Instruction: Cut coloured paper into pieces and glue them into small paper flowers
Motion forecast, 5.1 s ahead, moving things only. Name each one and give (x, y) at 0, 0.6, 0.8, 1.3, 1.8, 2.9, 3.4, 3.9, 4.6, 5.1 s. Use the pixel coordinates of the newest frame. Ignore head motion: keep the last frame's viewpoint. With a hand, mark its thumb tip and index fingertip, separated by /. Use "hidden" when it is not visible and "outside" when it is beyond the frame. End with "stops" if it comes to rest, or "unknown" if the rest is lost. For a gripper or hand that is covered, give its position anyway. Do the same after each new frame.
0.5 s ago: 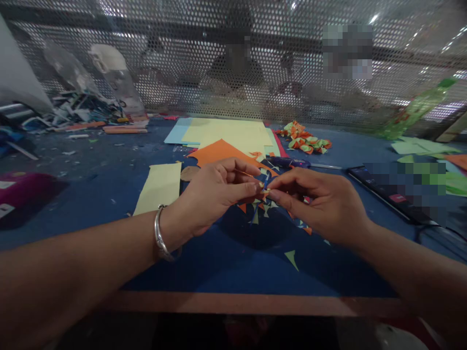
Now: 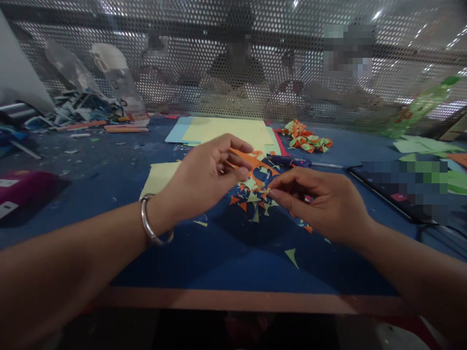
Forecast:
green folded paper flower piece: hidden (221, 184) (240, 174) (257, 188) (263, 191) (272, 193) (270, 197) (265, 204) (259, 230) (261, 224)
tiny orange and yellow paper bud: (266, 193) (260, 222) stops
left hand: (250, 174)/(252, 153) (220, 182)/(223, 180) (244, 177)/(240, 172) (258, 191)/(263, 189) (260, 192)/(262, 191) (271, 199)/(272, 186) (269, 202)/(271, 186) (263, 201)/(264, 193) (263, 224)/(269, 209) (268, 206)/(272, 195)
right hand: (272, 195)/(269, 194) (266, 218)/(266, 224) (268, 208)/(268, 212) (263, 203)/(265, 202) (268, 197)/(270, 202) (277, 196)/(276, 202) (275, 197)/(274, 203) (275, 206)/(270, 209) (269, 227)/(260, 224) (271, 225)/(260, 222)

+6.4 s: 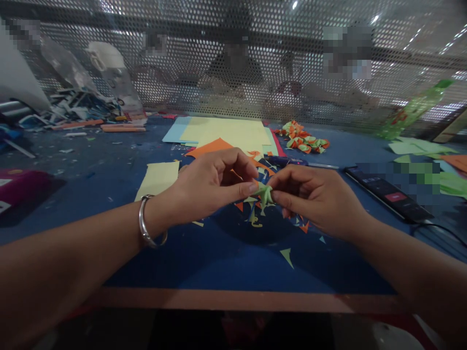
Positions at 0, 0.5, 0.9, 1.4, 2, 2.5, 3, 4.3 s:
left hand: (262, 188)/(253, 180) (251, 189)/(253, 189) (257, 196)/(257, 198) (265, 203)/(259, 197) (254, 197)/(255, 198) (254, 198)/(254, 199) (255, 198)/(252, 195) (259, 195)/(258, 194)

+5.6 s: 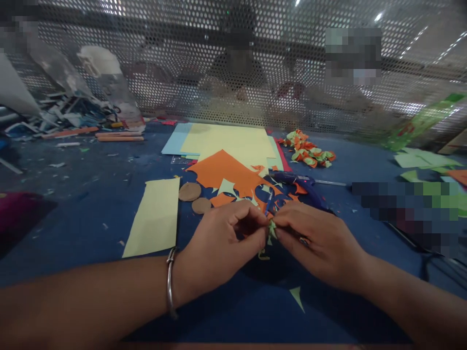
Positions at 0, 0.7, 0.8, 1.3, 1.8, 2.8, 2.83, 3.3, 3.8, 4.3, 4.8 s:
green folded paper flower piece: (271, 228) (269, 227) (269, 228) (268, 228) (268, 233) (256, 198) (256, 197) (251, 195) (271, 204) (253, 188) (256, 192)
dark blue hot glue gun: (298, 183) (298, 183) (298, 183) (298, 183) (298, 183) (298, 179) (298, 179) (303, 172) (301, 168) (290, 172) (299, 166)
left hand: (263, 232)/(266, 230) (261, 228)/(262, 228) (261, 231)/(263, 232) (258, 231)/(260, 232) (259, 237)/(262, 238) (254, 202)/(245, 199) (254, 202)/(245, 199) (250, 195)/(242, 193) (271, 206)/(258, 207) (256, 193)/(243, 196) (258, 196)/(243, 198)
right hand: (279, 230)/(274, 236) (275, 230)/(271, 234) (276, 231)/(272, 235) (275, 231)/(272, 236) (274, 235)/(272, 242) (298, 187)/(311, 186) (297, 188)/(312, 186) (303, 184)/(317, 180) (301, 187)/(315, 177) (292, 191)/(304, 181) (300, 187)/(314, 177)

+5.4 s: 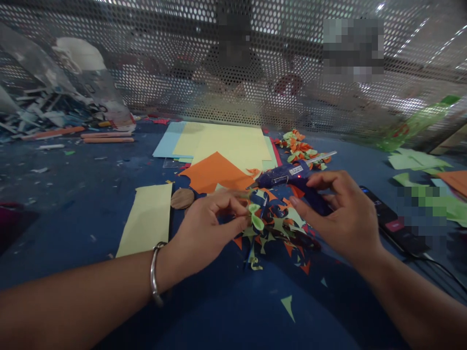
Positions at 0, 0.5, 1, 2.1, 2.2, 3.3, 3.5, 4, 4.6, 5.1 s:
green folded paper flower piece: (255, 217) (248, 206) (245, 201) (244, 203) (244, 203) (244, 203) (244, 203) (244, 201) (234, 190) (243, 201)
left hand: (250, 219)/(245, 222) (245, 208)/(235, 208) (243, 203)/(235, 201) (238, 203)/(234, 204) (237, 204)/(234, 204) (236, 202)/(232, 203) (236, 203)/(232, 203) (241, 201)/(232, 199) (232, 196)/(223, 196) (241, 205)/(232, 200)
right hand: (294, 199)/(308, 187) (299, 197)/(314, 186) (302, 197)/(318, 188) (304, 198)/(320, 197) (305, 198)/(320, 197) (306, 197)/(321, 201) (307, 197)/(322, 200) (305, 197)/(319, 198) (300, 184)/(314, 183) (292, 194)/(301, 188)

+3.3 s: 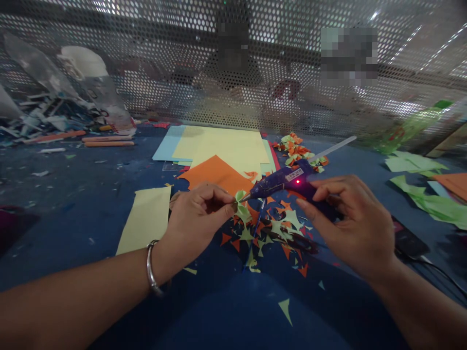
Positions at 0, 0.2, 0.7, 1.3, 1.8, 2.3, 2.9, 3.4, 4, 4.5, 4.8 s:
green folded paper flower piece: (242, 205) (242, 205) (242, 204) (232, 192) (240, 204) (242, 202) (244, 209) (254, 226) (260, 237) (260, 240) (260, 235)
tiny orange and yellow paper bud: (254, 267) (254, 267) (254, 267) (254, 267) (254, 267) (254, 267) (252, 263) (270, 230) (266, 233) stops
left hand: (234, 205)/(230, 206) (234, 205)/(230, 205) (239, 204)/(230, 202) (230, 199)/(222, 199) (239, 207)/(230, 203) (240, 206)/(231, 204) (242, 211)/(234, 207) (246, 231)/(245, 226) (246, 238)/(249, 238) (247, 240)/(250, 241) (252, 238)/(249, 236)
right hand: (302, 200)/(317, 203) (303, 200)/(318, 203) (302, 199)/(316, 201) (297, 187)/(311, 186) (290, 196)/(299, 191) (262, 262)/(254, 262) (259, 260)/(255, 263) (279, 232)/(274, 231) (276, 240)/(271, 241) (276, 240)/(268, 243) (274, 240)/(268, 238)

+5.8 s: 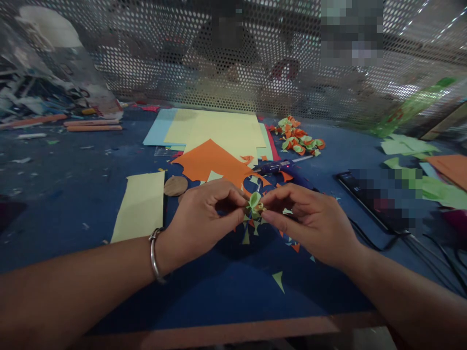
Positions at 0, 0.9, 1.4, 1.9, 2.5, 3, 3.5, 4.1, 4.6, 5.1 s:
right hand: (265, 214)/(264, 207) (267, 211)/(262, 213) (268, 211)/(265, 212) (270, 209)/(267, 211) (269, 212)/(265, 213) (267, 212)/(265, 213) (267, 213)/(263, 207) (265, 214)/(256, 214) (265, 214)/(259, 211) (268, 214)/(262, 211)

